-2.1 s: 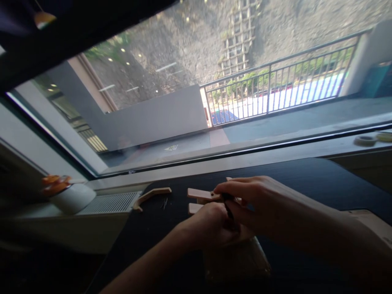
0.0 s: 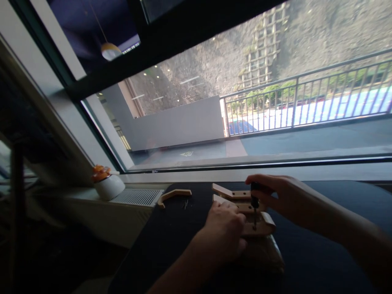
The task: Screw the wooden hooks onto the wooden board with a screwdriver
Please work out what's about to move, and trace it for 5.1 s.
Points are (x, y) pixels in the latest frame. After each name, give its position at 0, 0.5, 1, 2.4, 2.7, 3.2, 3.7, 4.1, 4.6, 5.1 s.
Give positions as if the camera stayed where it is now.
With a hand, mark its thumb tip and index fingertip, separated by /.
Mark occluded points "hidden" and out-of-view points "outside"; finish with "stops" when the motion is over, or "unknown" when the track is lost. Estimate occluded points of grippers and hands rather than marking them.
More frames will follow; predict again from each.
left hand: (251, 246)/(247, 233) (255, 234)/(250, 236) (256, 231)/(257, 232) (258, 230)/(258, 234) stops

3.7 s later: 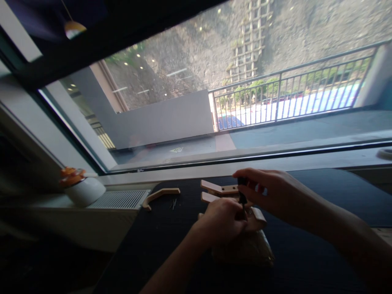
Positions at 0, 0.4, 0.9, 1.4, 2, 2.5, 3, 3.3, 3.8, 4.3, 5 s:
right hand: (243, 187)/(233, 180) (243, 185)/(231, 180) (242, 186)/(229, 180) (243, 185)/(232, 180) (242, 186)/(236, 184) (240, 189)/(237, 186) (246, 187)/(233, 182) (242, 190)/(237, 186) (238, 190)/(238, 188) (240, 191)/(229, 186) (241, 187)/(229, 182)

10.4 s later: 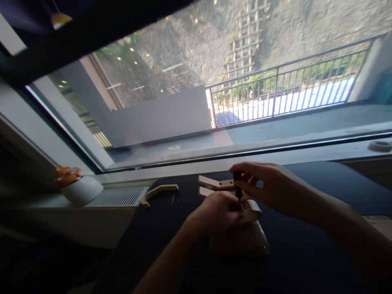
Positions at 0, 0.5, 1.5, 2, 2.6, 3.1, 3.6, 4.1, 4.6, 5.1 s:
small black screwdriver: (238, 189) (240, 190) (241, 193) (240, 200) (236, 197) (238, 197) (240, 198) (242, 198) (239, 197) (237, 196)
left hand: (243, 216)/(244, 221) (245, 217)/(243, 222) (243, 216)/(243, 220) (236, 220)/(234, 219) (238, 221)/(237, 216) (238, 219)/(235, 217) (236, 219)/(235, 220) stops
right hand: (238, 182)/(230, 176) (244, 188)/(229, 181) (240, 187)/(231, 184) (251, 195)/(243, 204) (238, 197)/(240, 199) (244, 202)/(242, 201) (244, 202)/(242, 201) (248, 202)/(245, 203) (246, 203)/(243, 200) (245, 203)/(240, 199)

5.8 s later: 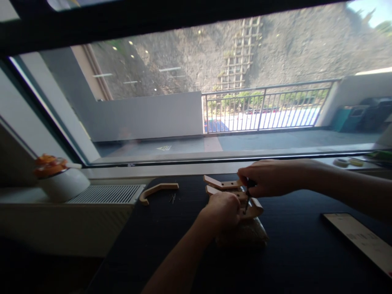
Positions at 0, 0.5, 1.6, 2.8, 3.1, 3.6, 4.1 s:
left hand: (240, 216)/(237, 218) (240, 215)/(239, 218) (227, 220)/(229, 217) (247, 213)/(246, 215) stops
right hand: (249, 193)/(249, 190) (245, 188)/(251, 190) (247, 189)/(257, 192) (250, 195)/(254, 197) (251, 198)/(253, 199) (251, 196)/(253, 197) (251, 194)/(255, 195)

